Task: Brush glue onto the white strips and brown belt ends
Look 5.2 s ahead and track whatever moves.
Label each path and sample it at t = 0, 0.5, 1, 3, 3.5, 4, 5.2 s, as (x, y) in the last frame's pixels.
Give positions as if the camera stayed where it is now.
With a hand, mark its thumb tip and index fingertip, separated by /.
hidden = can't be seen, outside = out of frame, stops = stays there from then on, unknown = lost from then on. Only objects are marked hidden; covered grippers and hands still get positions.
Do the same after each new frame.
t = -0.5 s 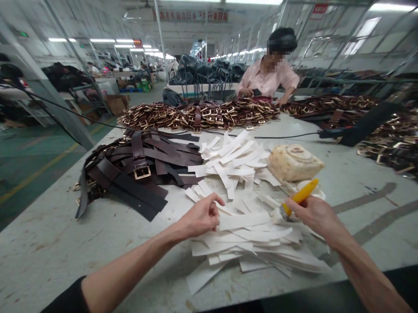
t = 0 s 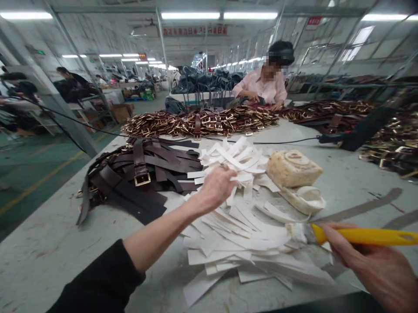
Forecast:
yellow-handled glue brush: (349, 236) (302, 226) (260, 217) (351, 245) hidden hidden (286, 220)
white strip: hidden (253, 225) (241, 232) (246, 175) hidden hidden hidden
white strip: hidden hidden hidden (278, 212) (282, 213) (263, 231) (261, 237)
left hand: (234, 180)/(234, 179) (229, 218)/(230, 218) (220, 223)/(227, 222) (249, 161)/(257, 160) (264, 188)/(259, 189) (240, 217)/(246, 213) (238, 219)/(243, 222)

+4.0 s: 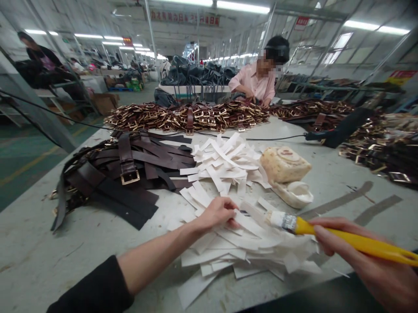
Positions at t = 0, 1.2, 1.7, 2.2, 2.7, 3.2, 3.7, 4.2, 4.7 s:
yellow-handled glue brush: hidden (281, 217) (273, 215) (291, 215) (309, 215) (364, 225) (382, 235) (356, 188) (337, 188)
white strip: (257, 229) (255, 234) (253, 232) (249, 217) (247, 214) (226, 144) hidden hidden hidden
white strip: hidden hidden hidden (301, 225) (301, 225) (301, 225) (301, 225) (294, 218) (292, 214)
left hand: (235, 215)/(241, 212) (233, 218)/(238, 220) (230, 218)/(233, 219) (223, 214)/(225, 214) (219, 207)/(221, 209) (214, 145)/(214, 143) (226, 130)/(224, 126) (265, 193)/(265, 192) (264, 195)/(266, 193)

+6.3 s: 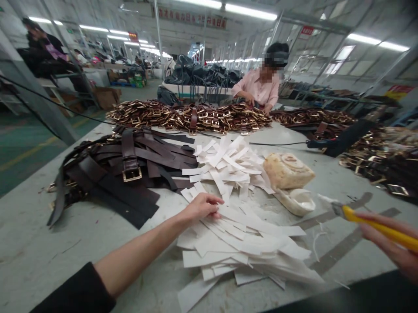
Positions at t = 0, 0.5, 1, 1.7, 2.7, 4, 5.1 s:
yellow-handled glue brush: hidden (253, 196) (248, 201) (319, 209) (289, 198) (319, 202) (267, 198)
white strip: (245, 220) (240, 217) (242, 223) (239, 154) hidden hidden hidden
white strip: hidden hidden hidden hidden hidden (275, 204) (243, 172)
left hand: (219, 210)/(224, 204) (218, 213)/(222, 205) (218, 212)/(220, 201) (213, 161)/(217, 151) (232, 203)/(236, 203) (261, 206)/(253, 197) (236, 214)/(240, 197)

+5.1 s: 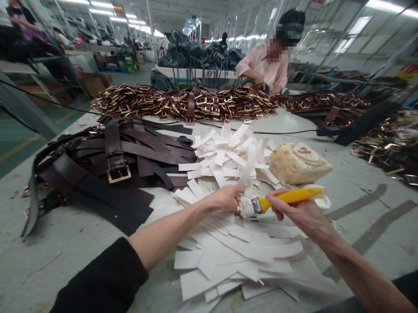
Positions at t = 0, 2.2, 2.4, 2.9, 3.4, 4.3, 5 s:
yellow-handled glue brush: (281, 200) (330, 204) (281, 199) (234, 194) (295, 207) (248, 193) (315, 214)
white strip: hidden (222, 212) (227, 215) (227, 217) (225, 209) (228, 155) hidden
white strip: hidden hidden hidden hidden hidden (236, 220) (248, 174)
left hand: (240, 214)/(245, 194) (193, 203)/(197, 198) (201, 211)/(208, 201) (200, 212)/(207, 202) (192, 198)/(199, 193) (207, 202)/(210, 199) (203, 163)/(209, 158)
right hand: (266, 196)/(267, 201) (315, 204)/(320, 205) (261, 200)/(263, 200) (218, 196)/(221, 198) (283, 206)/(283, 208) (234, 194)/(237, 195) (297, 212)/(307, 225)

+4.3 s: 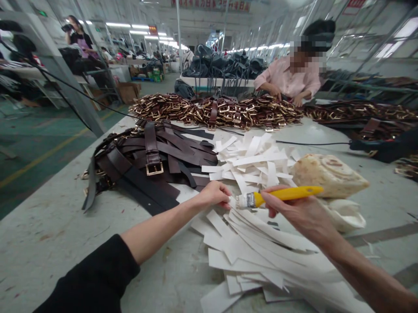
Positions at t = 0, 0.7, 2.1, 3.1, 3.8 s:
yellow-handled glue brush: (274, 196) (346, 227) (353, 233) (377, 234) (286, 210)
white strip: (258, 223) (274, 178) hidden hidden hidden
white strip: hidden hidden (267, 211) (279, 151) hidden
left hand: (229, 202)/(232, 200) (230, 164)/(236, 161) (237, 207)/(239, 207) (253, 150)/(248, 143) (243, 220)/(248, 210)
right hand: (261, 194)/(261, 197) (325, 222)/(336, 239) (338, 228)/(336, 235) (356, 231)/(364, 247) (273, 206)/(273, 211)

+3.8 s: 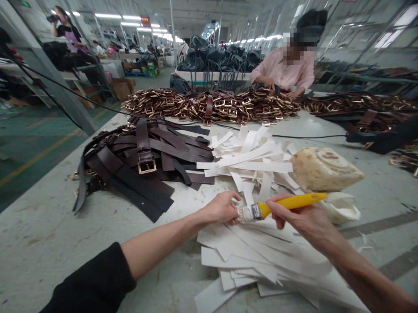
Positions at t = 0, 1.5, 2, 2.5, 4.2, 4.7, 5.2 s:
yellow-handled glue brush: (281, 205) (265, 205) (382, 236) (380, 230) hidden (276, 213) (273, 213)
white strip: (268, 226) (278, 165) (278, 165) (278, 165) hidden hidden hidden
white strip: hidden (253, 224) (258, 209) hidden hidden hidden hidden
white strip: hidden hidden hidden hidden (255, 232) (249, 233) (249, 211)
left hand: (239, 216)/(244, 205) (223, 208)/(227, 208) (223, 197)/(226, 199) (240, 205)/(240, 208) (230, 210)/(230, 209) (222, 214)/(226, 209) (222, 194)/(223, 191)
right hand: (268, 202)/(268, 207) (252, 203)/(256, 210) (356, 230)/(372, 255) (351, 224)/(356, 234) unknown

